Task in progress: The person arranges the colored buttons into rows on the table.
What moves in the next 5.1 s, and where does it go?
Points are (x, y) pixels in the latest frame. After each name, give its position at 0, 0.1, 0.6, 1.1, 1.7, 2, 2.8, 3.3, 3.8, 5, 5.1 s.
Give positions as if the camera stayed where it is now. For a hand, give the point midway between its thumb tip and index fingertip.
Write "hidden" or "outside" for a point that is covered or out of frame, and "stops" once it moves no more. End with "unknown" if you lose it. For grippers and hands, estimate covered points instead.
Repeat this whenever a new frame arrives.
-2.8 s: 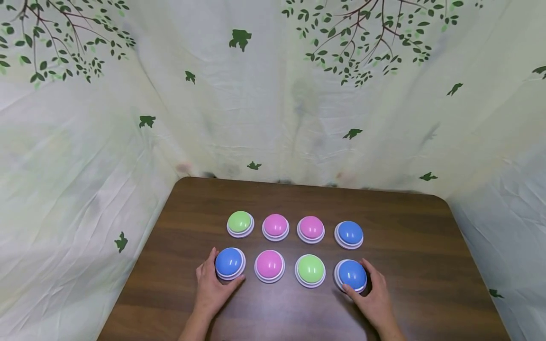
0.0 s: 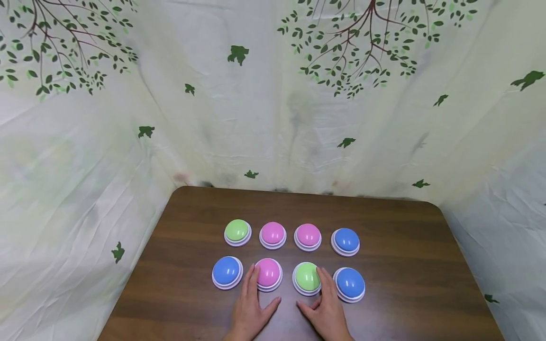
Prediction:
left hand: (261, 282) (260, 282) (257, 277) (257, 277) (257, 277) (257, 279) (218, 282) stops
right hand: (299, 285) (299, 284) (301, 281) (301, 280) (303, 280) (302, 284) (344, 285) stops

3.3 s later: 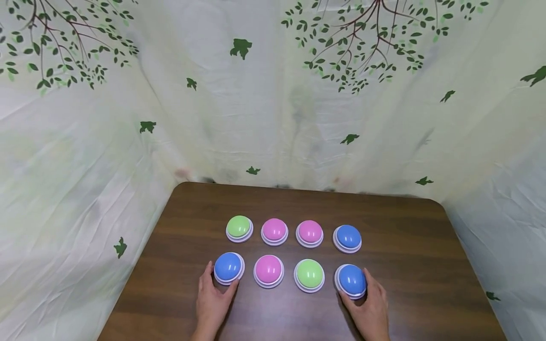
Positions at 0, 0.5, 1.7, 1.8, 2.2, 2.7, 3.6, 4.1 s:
left hand: (216, 272) (217, 272) (217, 273) (219, 274) (255, 287) (257, 274) (257, 272) (256, 279)
right hand: (345, 282) (345, 281) (346, 282) (346, 282) (312, 285) (301, 274) (304, 279) (329, 286)

